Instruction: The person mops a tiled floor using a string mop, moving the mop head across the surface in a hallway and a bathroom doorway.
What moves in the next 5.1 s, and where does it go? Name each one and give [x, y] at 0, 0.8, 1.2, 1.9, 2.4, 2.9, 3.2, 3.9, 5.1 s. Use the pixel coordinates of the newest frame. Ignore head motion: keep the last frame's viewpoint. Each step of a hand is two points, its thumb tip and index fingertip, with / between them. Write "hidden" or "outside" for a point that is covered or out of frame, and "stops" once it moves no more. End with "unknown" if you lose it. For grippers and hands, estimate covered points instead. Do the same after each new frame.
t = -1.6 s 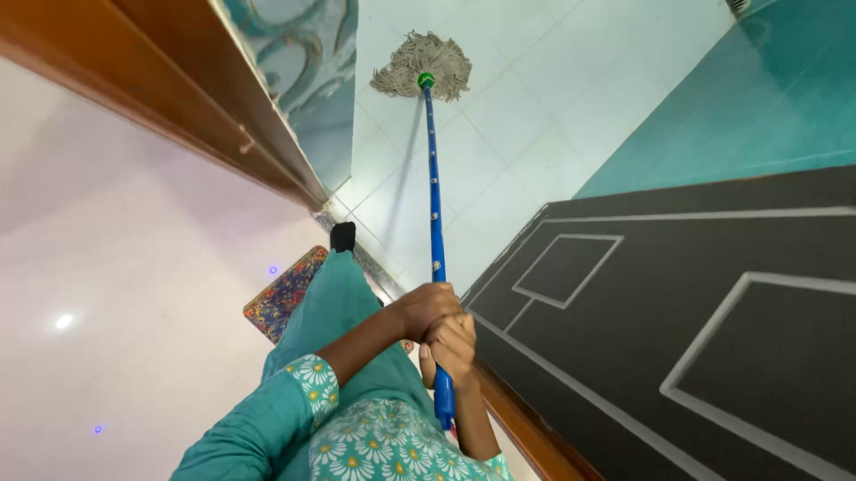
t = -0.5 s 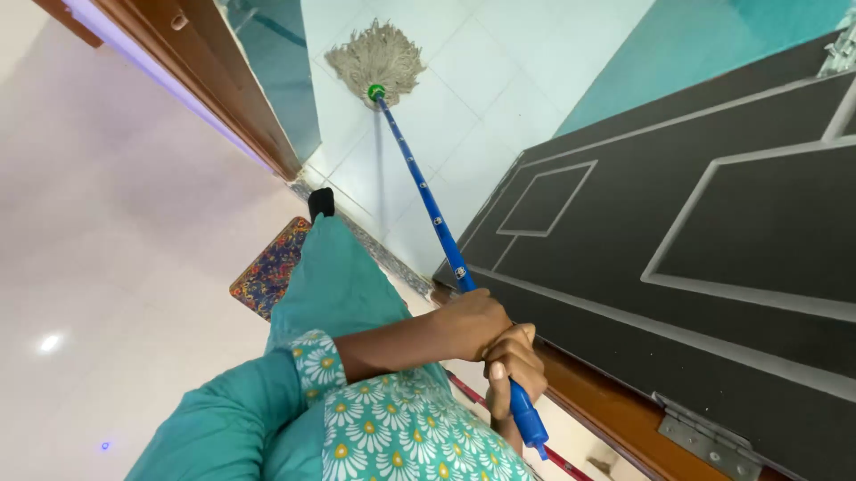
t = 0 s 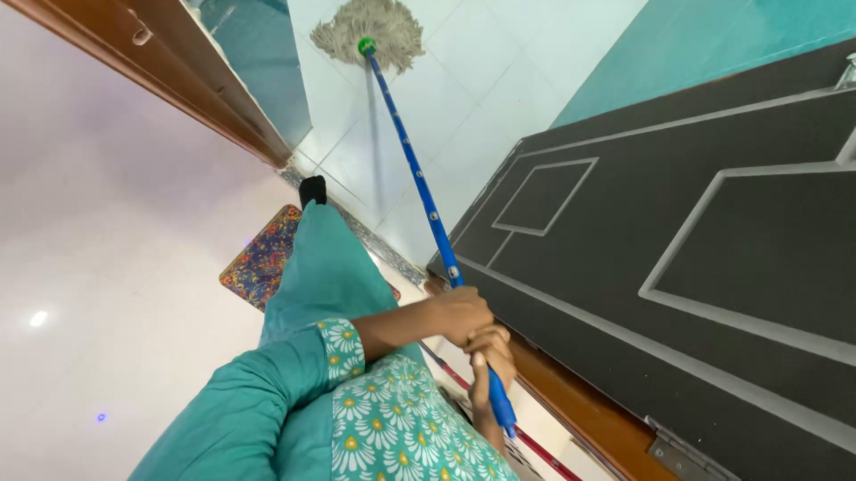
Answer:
string mop with blue handle: [419, 180] [368, 87] [443, 157] [448, 179] [409, 99] [362, 29] [394, 104] [439, 235] [484, 130]
left hand: [470, 349]/[468, 336] [398, 191]/[402, 194] [473, 298]/[476, 289] [475, 343]/[487, 334] [429, 254]/[423, 249] [372, 130]/[368, 126] [402, 207]/[395, 202] [419, 390]/[425, 385] [478, 210]/[478, 210]
right hand: [473, 353]/[468, 361] [366, 217]/[376, 223] [465, 315]/[480, 323] [479, 351]/[487, 369] [403, 255]/[407, 267] [333, 134]/[339, 132] [370, 230]/[375, 228] [407, 420]/[416, 428] [459, 219]/[465, 229]

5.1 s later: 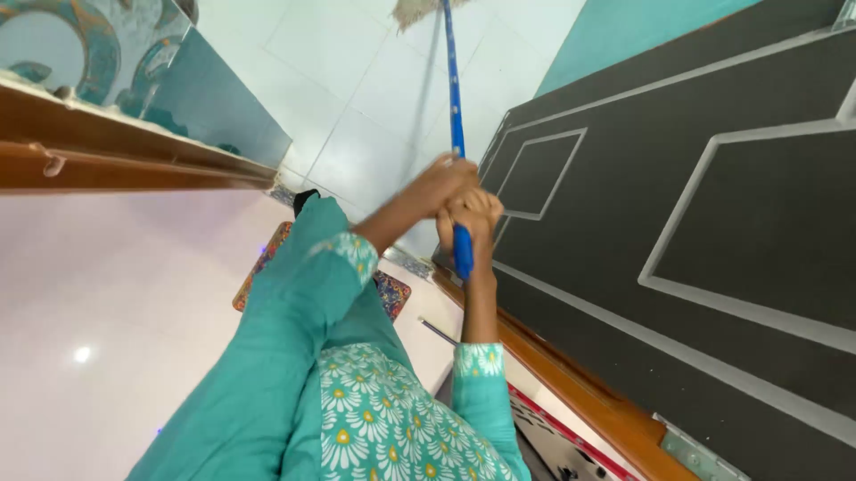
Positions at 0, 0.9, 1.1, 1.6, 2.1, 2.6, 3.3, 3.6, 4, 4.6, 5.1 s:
string mop with blue handle: [456, 114] [450, 242] [450, 250] [446, 175] [439, 218] [358, 201] [283, 83] [315, 41] [352, 54] [426, 230] [441, 228]
left hand: [466, 198]/[465, 197] [461, 386]/[466, 377] [458, 375]/[461, 363] [420, 257]/[420, 254] [422, 306]/[419, 292] [312, 372]/[271, 338] [154, 198]/[129, 212] [232, 112]/[227, 126] [306, 142]/[286, 142] [386, 415]/[376, 394] [377, 371]/[372, 360]
right hand: [441, 214]/[448, 223] [444, 405]/[451, 426] [437, 390]/[436, 404] [384, 285]/[389, 294] [387, 321]/[413, 305] [282, 232]/[317, 262] [156, 143]/[195, 170] [229, 110]/[233, 110] [289, 111]/[298, 118] [387, 278]/[385, 310] [388, 274]/[395, 297]

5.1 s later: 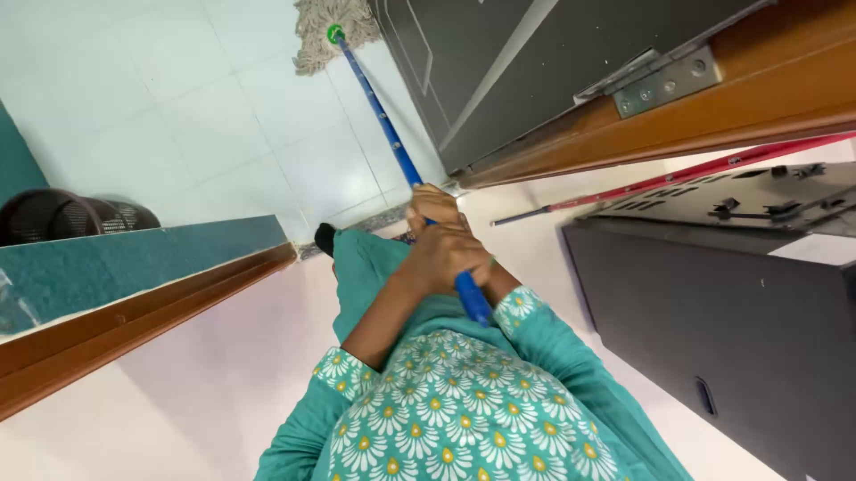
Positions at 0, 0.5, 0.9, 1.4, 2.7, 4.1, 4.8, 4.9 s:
string mop with blue handle: [393, 140] [409, 153] [464, 188] [439, 144] [428, 153] [467, 192] [451, 200] [480, 219]
left hand: [479, 274]/[467, 271] [499, 291]/[486, 286] [581, 347]/[549, 327] [517, 264]/[508, 255] [473, 228]/[459, 225] [551, 292]/[551, 283] [545, 285]/[547, 271] [596, 314]/[598, 301]
right hand: [409, 212]/[432, 219] [409, 233]/[441, 232] [480, 251]/[508, 269] [457, 209]/[479, 214] [452, 250]/[473, 261] [599, 312]/[580, 323] [557, 318]/[570, 323] [647, 367]/[642, 364]

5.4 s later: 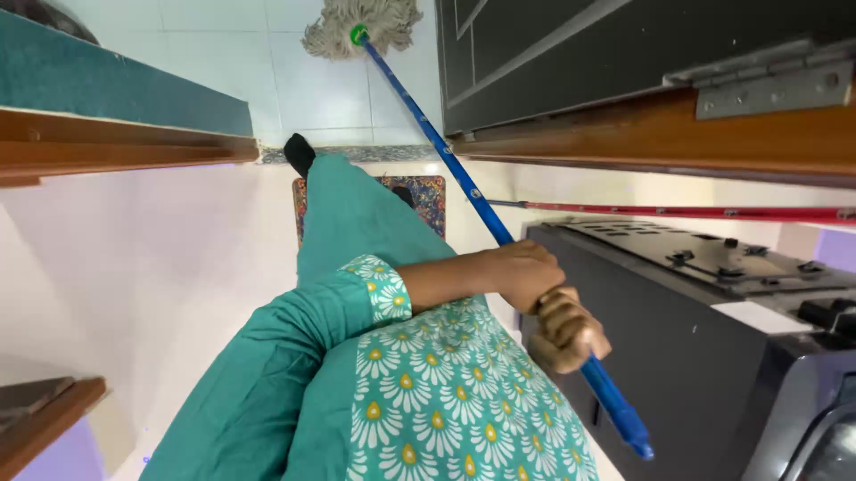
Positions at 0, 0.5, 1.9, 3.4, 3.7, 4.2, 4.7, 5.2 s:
string mop with blue handle: [448, 156] [440, 91] [426, 78] [508, 194] [487, 184] [397, 111] [379, 113] [444, 162]
left hand: [537, 306]/[533, 293] [481, 184]/[481, 179] [508, 194]/[501, 185] [601, 268]/[602, 259] [566, 257]/[565, 250] [436, 161]/[437, 167] [424, 162]/[416, 168] [547, 262]/[554, 245]
right hand: [590, 334]/[564, 340] [474, 191]/[488, 202] [511, 191]/[511, 209] [625, 320]/[614, 323] [589, 303]/[577, 306] [424, 201]/[437, 208] [401, 214]/[424, 211] [560, 311]/[584, 314]

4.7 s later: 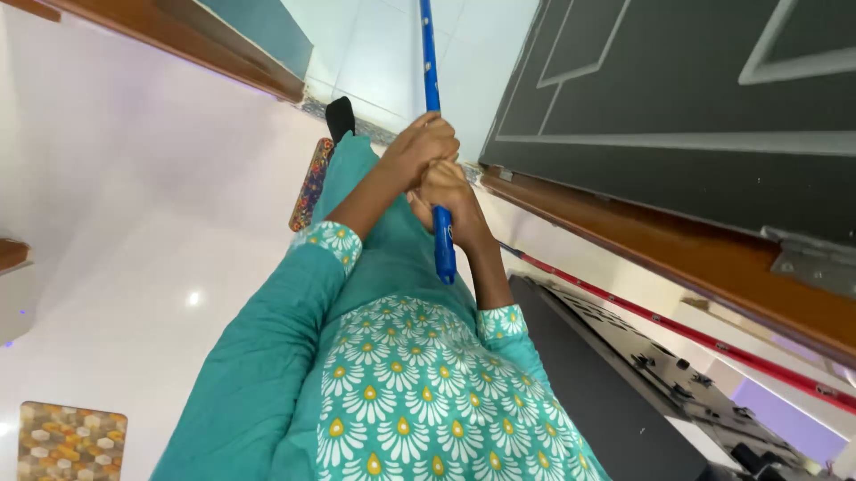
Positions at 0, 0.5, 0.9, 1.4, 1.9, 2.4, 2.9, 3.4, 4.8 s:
string mop with blue handle: [432, 91] [476, 169] [459, 198] [470, 161] [404, 88] [466, 157] [456, 154] [411, 44] [472, 201]
left hand: [450, 160]/[440, 162] [526, 309]/[541, 295] [520, 360]/[527, 352] [514, 250]/[524, 239] [433, 147]/[424, 152] [515, 283]/[516, 277] [507, 310]/[509, 301] [461, 148]/[453, 139] [504, 376]/[504, 367]
right hand: [410, 200]/[434, 207] [531, 364]/[550, 376] [573, 417]/[548, 421] [522, 295]/[506, 304] [393, 184]/[402, 199] [533, 332]/[520, 333] [549, 349]/[527, 350] [440, 140]/[436, 154] [542, 435]/[514, 429]

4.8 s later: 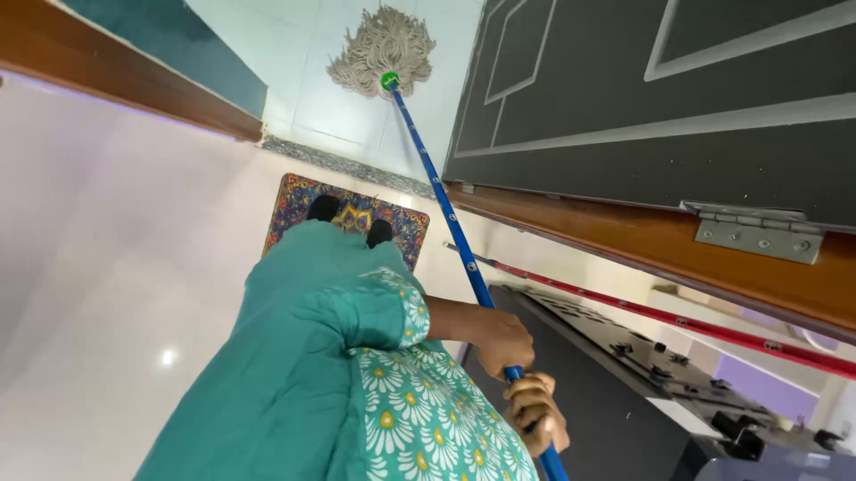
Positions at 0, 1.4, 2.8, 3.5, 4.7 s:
string mop with blue handle: [449, 214] [468, 183] outside outside outside
left hand: [503, 377]/[501, 369] [489, 320]/[505, 313] outside outside [344, 90]/[353, 82]
right hand: [551, 417]/[523, 421] [503, 326]/[498, 342] outside outside outside

